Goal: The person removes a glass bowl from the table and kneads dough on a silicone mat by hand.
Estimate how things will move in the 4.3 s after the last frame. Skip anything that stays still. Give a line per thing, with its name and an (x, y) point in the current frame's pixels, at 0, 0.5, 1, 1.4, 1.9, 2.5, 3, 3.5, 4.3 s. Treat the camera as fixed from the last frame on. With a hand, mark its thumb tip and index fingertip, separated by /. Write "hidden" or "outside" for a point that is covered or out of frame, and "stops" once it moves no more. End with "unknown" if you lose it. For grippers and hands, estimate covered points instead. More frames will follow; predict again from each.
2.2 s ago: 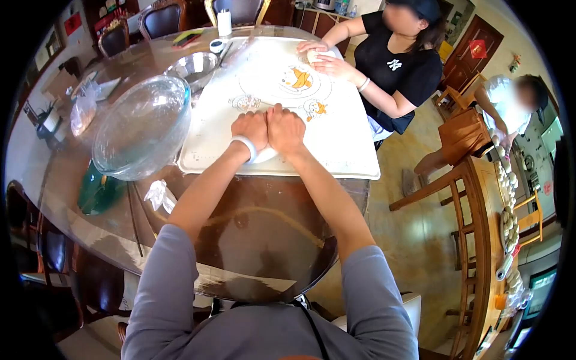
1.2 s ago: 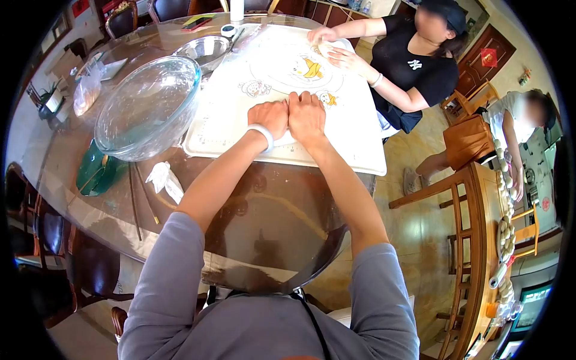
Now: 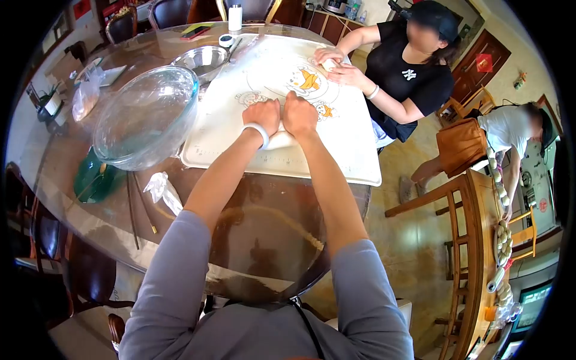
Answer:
lump of white dough: (281, 137) (290, 153) (287, 143) (275, 140) (270, 138) (274, 158) (274, 132) (266, 155) (264, 152)
left hand: (279, 102)/(271, 113) (295, 141)/(285, 133) (284, 117)/(276, 119) (264, 112)/(260, 110) (238, 185)/(234, 171) (245, 217)/(238, 203) (247, 221)/(238, 208) (250, 227)/(240, 217) (253, 230)/(244, 219)
right hand: (285, 99)/(292, 103) (301, 121)/(305, 128) (293, 100)/(298, 106) (273, 118)/(279, 119) (257, 109)/(270, 115) (269, 133)/(279, 139) (254, 97)/(266, 102) (262, 134)/(270, 137) (263, 145)/(271, 141)

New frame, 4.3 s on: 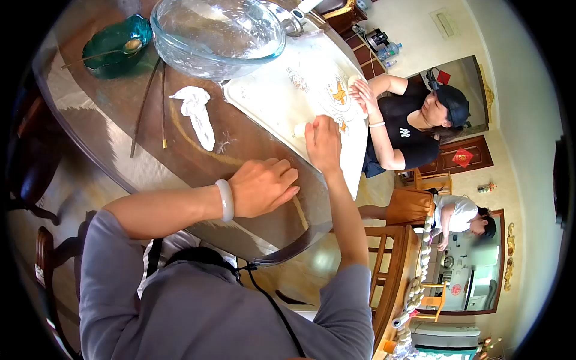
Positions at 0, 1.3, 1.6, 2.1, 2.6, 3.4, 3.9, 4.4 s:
lump of white dough: (304, 131) (325, 134) (319, 135) (313, 129) (325, 143) (333, 140) (319, 149) (332, 147)
left hand: (292, 191)/(290, 178) (320, 135)/(322, 109) (328, 123)/(314, 119) (329, 111)/(311, 118) (336, 127)/(324, 127) (343, 129)/(329, 129) (331, 132)/(323, 132) (348, 130)/(339, 124)
right hand: (308, 125)/(314, 127) (338, 125)/(344, 124) (326, 115)/(325, 118) (327, 105)/(324, 115) (340, 125)/(341, 129) (346, 128)/(340, 131) (337, 130)/(337, 132) (348, 134)/(346, 134)

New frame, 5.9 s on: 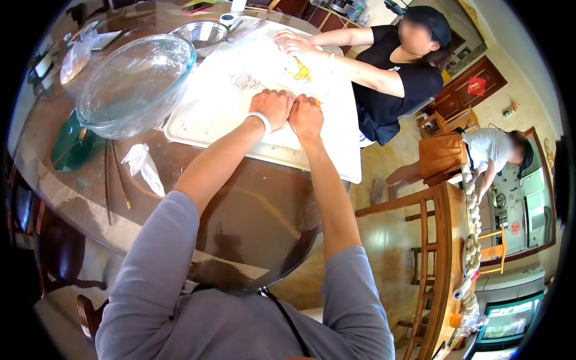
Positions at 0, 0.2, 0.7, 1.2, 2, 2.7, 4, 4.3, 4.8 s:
lump of white dough: (284, 130) (283, 132) (289, 135) (277, 141) (278, 145) (280, 132) (276, 152) (279, 130) (277, 150)
left hand: (290, 99)/(279, 103) (286, 100)/(277, 106) (298, 113)/(280, 121) (277, 114)/(273, 117) (284, 112)/(275, 118) (282, 100)/(273, 110) (282, 119)/(276, 119) (281, 104)/(275, 101) (282, 120)/(278, 119)
right hand: (295, 102)/(299, 103) (293, 103)/(296, 106) (298, 116)/(299, 120) (285, 113)/(287, 114) (284, 114)/(290, 114) (295, 105)/(293, 107) (284, 129)/(286, 126) (289, 106)/(289, 104) (288, 137)/(286, 127)

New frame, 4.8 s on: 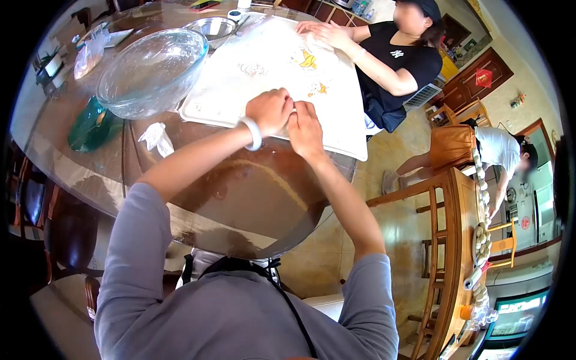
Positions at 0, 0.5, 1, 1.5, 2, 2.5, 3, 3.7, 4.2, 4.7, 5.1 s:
lump of white dough: (284, 126) (288, 112) (289, 115) (279, 116) (272, 113) (285, 107) (270, 109) stops
left hand: (288, 99)/(284, 99) (289, 86)/(285, 82) (280, 114)/(275, 98) (279, 99)/(265, 107) (272, 92)/(261, 104) (276, 105)/(262, 96) (248, 159)/(247, 144) (232, 151)/(235, 146) (238, 135)/(241, 131) (245, 161)/(248, 156) (245, 159)/(247, 153)
right hand: (294, 113)/(292, 105) (297, 89)/(298, 85) (307, 105)/(313, 109) (289, 86)/(293, 94) (277, 78)/(282, 86) (303, 111)/(307, 105) (277, 109)/(286, 94) (283, 116)/(290, 108) (284, 121)/(288, 114) stops

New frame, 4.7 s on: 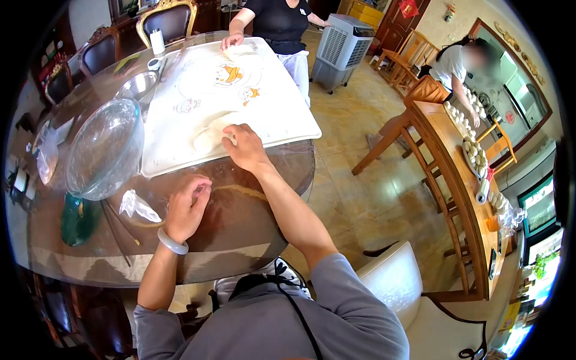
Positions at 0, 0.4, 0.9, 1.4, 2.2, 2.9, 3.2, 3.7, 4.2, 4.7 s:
lump of white dough: (213, 131) (213, 131) (213, 131) (213, 131) (215, 133) (218, 132) (216, 132) (226, 124) (230, 126) (240, 129)
left hand: (207, 188)/(208, 183) (206, 187)/(205, 181) (207, 188)/(207, 182) (207, 189)/(207, 183) (204, 186)/(204, 182) (204, 187)/(204, 183) (202, 184)/(202, 179) (211, 129)/(206, 122) (235, 108)/(225, 100) (236, 135)/(231, 122)
right hand: (225, 140)/(227, 132) (225, 141)/(226, 133) (224, 141)/(226, 133) (225, 142)/(226, 134) (226, 130)/(231, 119) (224, 119)/(242, 108) (220, 122)/(232, 107) (243, 120)/(244, 112) (251, 123)/(251, 112) (262, 124)/(264, 110)

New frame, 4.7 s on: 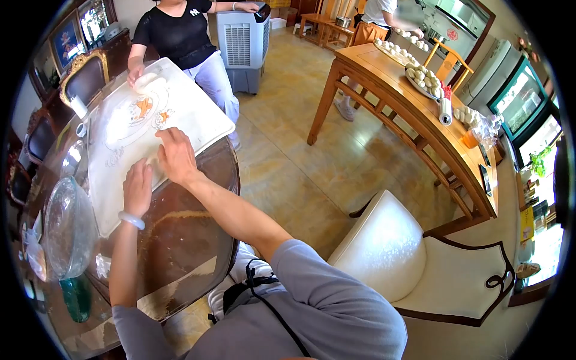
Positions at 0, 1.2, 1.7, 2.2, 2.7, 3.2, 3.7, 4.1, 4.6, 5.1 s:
lump of white dough: (154, 160) (150, 161) (151, 162) (148, 168) (144, 162) (128, 169) (96, 173) (99, 178) (166, 137) (137, 175)
left hand: (150, 168)/(145, 158) (147, 161)/(143, 165) (143, 151)/(140, 163) (147, 161)/(145, 163) (143, 144)/(140, 165) (136, 166)/(122, 162) (102, 160)/(95, 173) (110, 179)/(100, 171) (167, 141)/(171, 129) (141, 190)/(123, 159)
right hand: (164, 148)/(160, 135) (163, 145)/(162, 132) (161, 150)/(160, 138) (156, 153)/(155, 139) (161, 147)/(157, 134) (159, 150)/(156, 133) (158, 155)/(153, 139) (156, 155)/(149, 139) (163, 144)/(158, 129) (147, 157)/(142, 145)

